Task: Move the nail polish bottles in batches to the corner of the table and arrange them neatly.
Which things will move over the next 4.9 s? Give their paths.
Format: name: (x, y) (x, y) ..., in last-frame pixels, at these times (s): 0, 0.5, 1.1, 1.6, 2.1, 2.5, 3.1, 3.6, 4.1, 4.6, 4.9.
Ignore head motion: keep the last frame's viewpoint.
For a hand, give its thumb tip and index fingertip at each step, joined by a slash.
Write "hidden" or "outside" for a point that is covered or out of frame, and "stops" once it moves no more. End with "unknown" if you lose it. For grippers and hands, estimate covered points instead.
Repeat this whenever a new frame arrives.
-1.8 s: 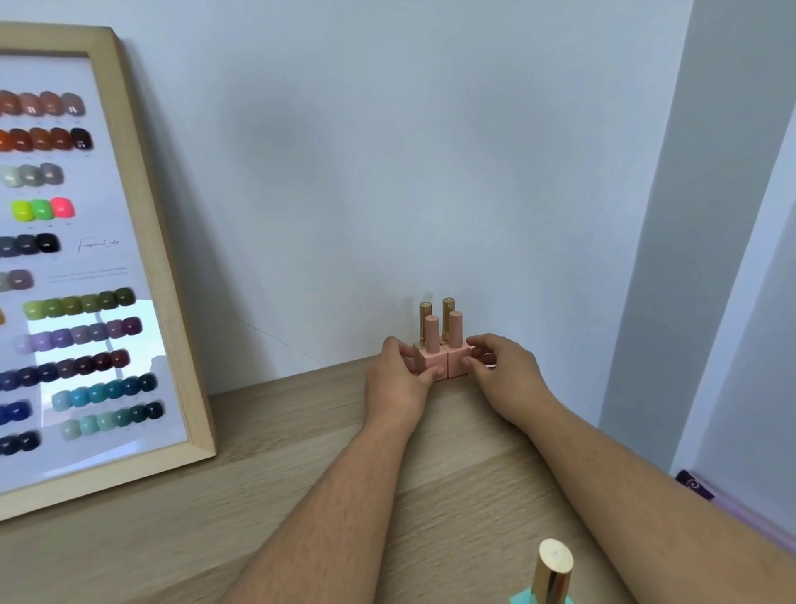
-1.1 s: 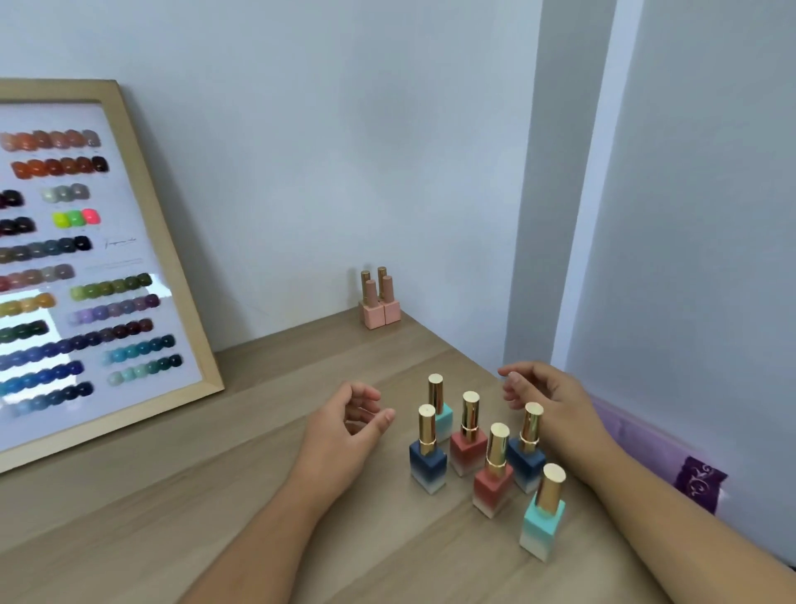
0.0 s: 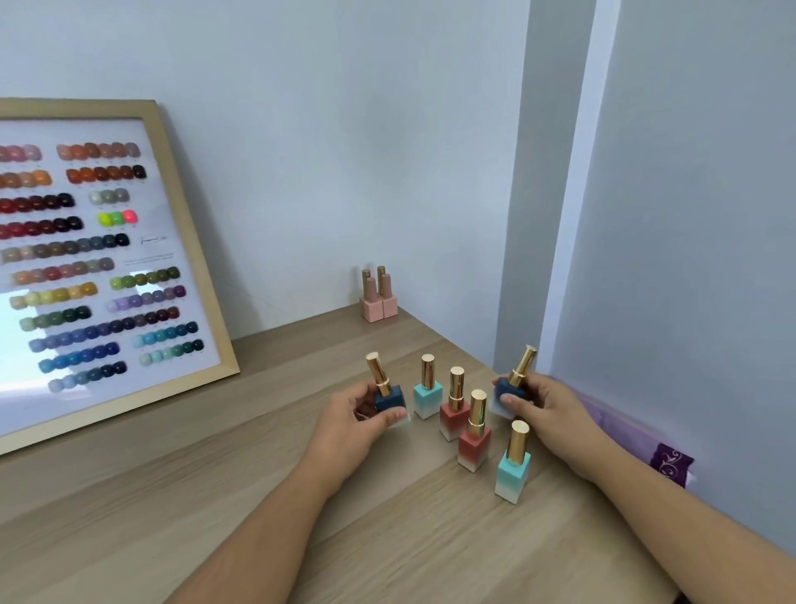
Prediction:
navy blue nail polish bottle: (388, 395) (380, 338) (384, 315) (380, 313) (377, 311) (375, 308) (370, 302) stops
navy blue nail polish bottle: (512, 389) (443, 325) (402, 310) (396, 308) (393, 305) (390, 302) (386, 295) stops
turquoise nail polish bottle: (428, 392) (428, 392) (428, 392) (428, 392) (428, 392) (428, 392) (428, 392) (428, 392) (427, 391) (416, 383) (401, 364)
turquoise nail polish bottle: (512, 469) (512, 469) (512, 469) (512, 469) (512, 469) (512, 469) (512, 469) (512, 469) (509, 465) (513, 447) (495, 381)
left hand: (405, 411)/(399, 389) (388, 341)/(384, 329) (390, 320)/(386, 305) (384, 315)/(371, 305) (381, 313)/(366, 306) (378, 310)/(364, 302) (378, 311)/(361, 304) (396, 381)/(388, 367) (427, 406)/(422, 383) (415, 392)/(416, 382) (399, 371)/(400, 359)
right hand: (500, 395)/(491, 378) (437, 330)/(431, 317) (403, 315)/(396, 305) (403, 312)/(399, 294) (398, 310)/(394, 294) (396, 306)/(392, 292) (402, 306)/(399, 294) (472, 368)/(465, 365) (529, 477)/(488, 448) (519, 464)/(502, 441) (493, 391)/(486, 375)

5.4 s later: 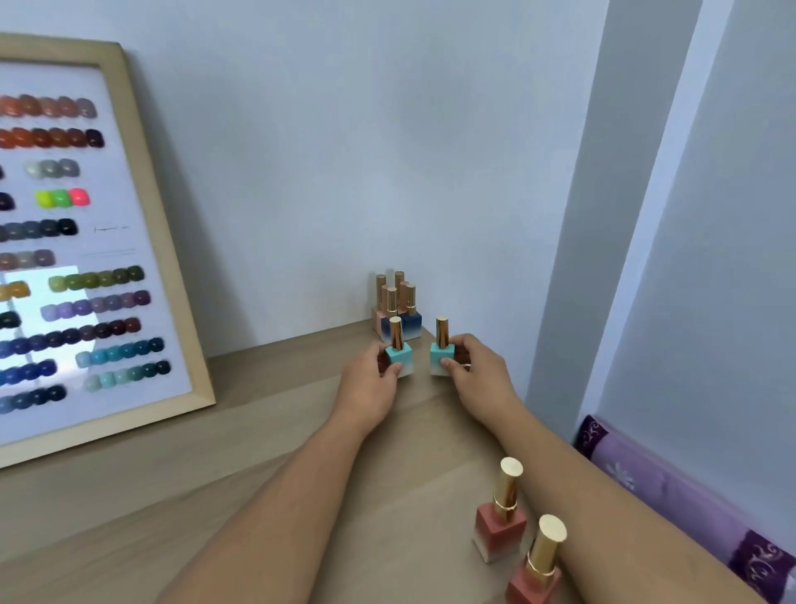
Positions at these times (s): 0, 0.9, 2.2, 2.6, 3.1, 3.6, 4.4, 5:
turquoise nail polish bottle: (398, 352) (400, 333) (394, 326) stops
turquoise nail polish bottle: (442, 352) (420, 330) (414, 322) stops
red nail polish bottle: (500, 521) (500, 521) (500, 521) (500, 521) (500, 521) (497, 505) (408, 390) (405, 342)
red nail polish bottle: (535, 575) (535, 575) (535, 575) (535, 575) (535, 575) (527, 570) (486, 398) (436, 336)
left hand: (398, 360)/(393, 346) (401, 342)/(387, 327) (397, 330)/(379, 319) (403, 376)/(390, 366) (455, 515)/(451, 481) (506, 546)/(502, 513) (403, 399)/(404, 387) (404, 347)/(399, 337)
right hand: (443, 357)/(443, 339) (427, 333)/(425, 312) (422, 322)/(424, 305) (478, 359)/(466, 358) (561, 538)/(539, 531) (534, 603)/(512, 559) (488, 412)/(488, 404) (439, 341)/(443, 333)

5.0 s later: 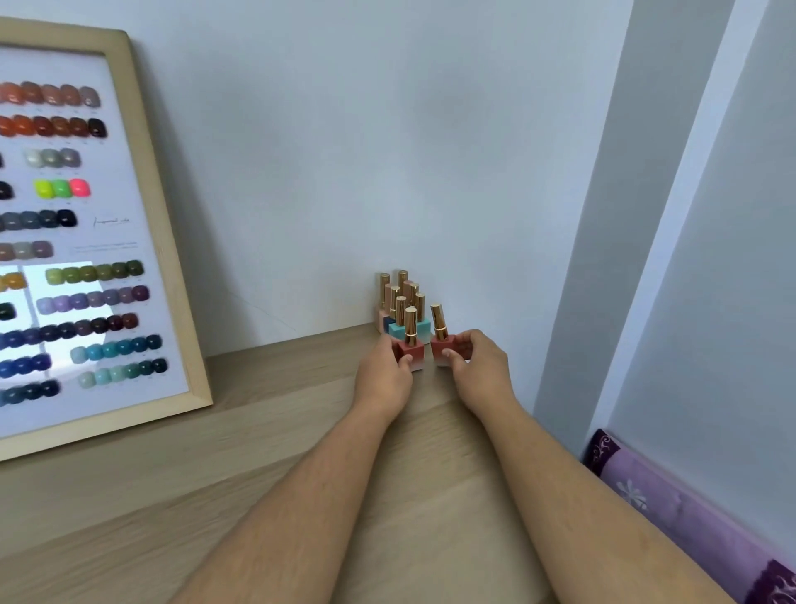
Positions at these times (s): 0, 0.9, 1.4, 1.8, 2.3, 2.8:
red nail polish bottle: (410, 347) (407, 337) stops
red nail polish bottle: (443, 342) (430, 335) (426, 335) stops
left hand: (408, 353)/(404, 342) (407, 343)/(393, 329) (404, 344)/(390, 331) (404, 342)/(389, 330) (401, 339)/(387, 328) (396, 355)/(382, 345)
right hand: (445, 348)/(450, 339) (436, 340)/(433, 329) (436, 338)/(430, 324) (435, 337)/(431, 322) (433, 334)/(428, 320) (436, 351)/(433, 342)

